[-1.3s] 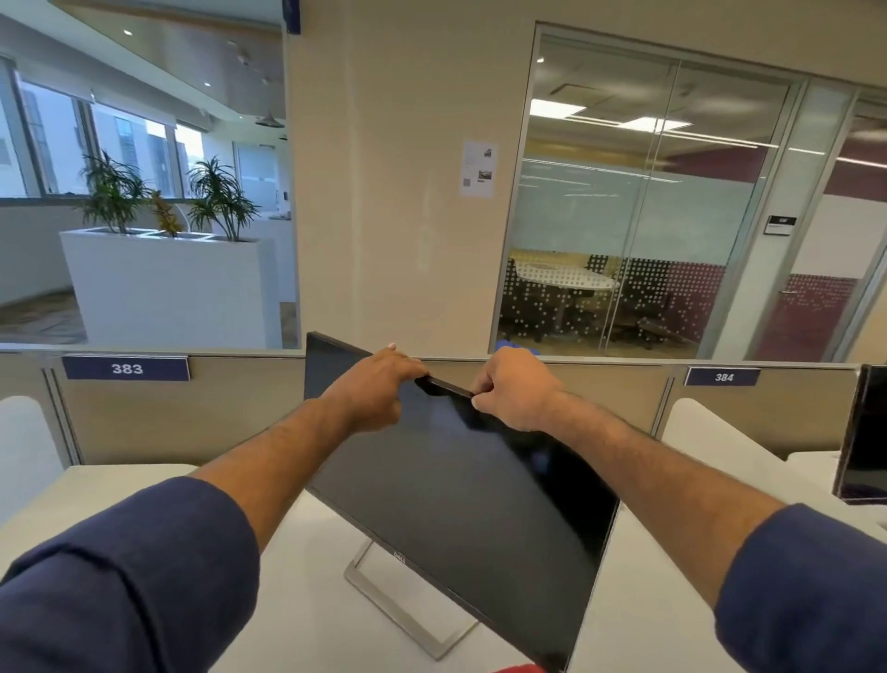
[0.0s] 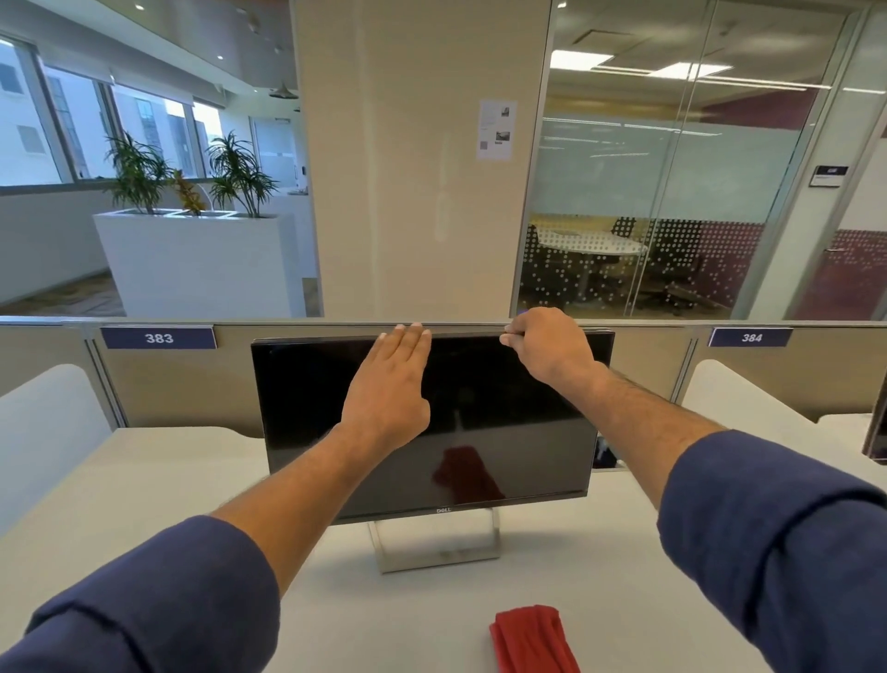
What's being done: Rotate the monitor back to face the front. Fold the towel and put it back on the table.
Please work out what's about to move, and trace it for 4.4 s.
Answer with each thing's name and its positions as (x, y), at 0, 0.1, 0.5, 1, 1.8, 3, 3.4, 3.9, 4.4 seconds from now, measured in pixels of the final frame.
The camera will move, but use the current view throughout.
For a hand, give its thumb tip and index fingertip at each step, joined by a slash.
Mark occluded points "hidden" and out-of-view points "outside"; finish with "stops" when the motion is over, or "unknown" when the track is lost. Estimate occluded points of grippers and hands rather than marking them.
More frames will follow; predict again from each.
red towel: (536, 652) (536, 652) (536, 652) (536, 652) outside (597, 658) outside (642, 637) (727, 659)
left hand: (413, 387)/(424, 321) (403, 394)/(409, 326) (387, 393)/(404, 325) (407, 486)/(408, 426) outside (507, 596)/(508, 594) (505, 577)/(515, 556) (512, 536)/(536, 538) (630, 660)/(607, 610)
right hand: (503, 332)/(508, 336) (508, 334)/(510, 336) (498, 363)/(510, 323) (531, 493)/(547, 456) outside (544, 587)/(546, 546) (531, 570)/(530, 540) (566, 633)/(551, 597) (634, 635)/(639, 567)

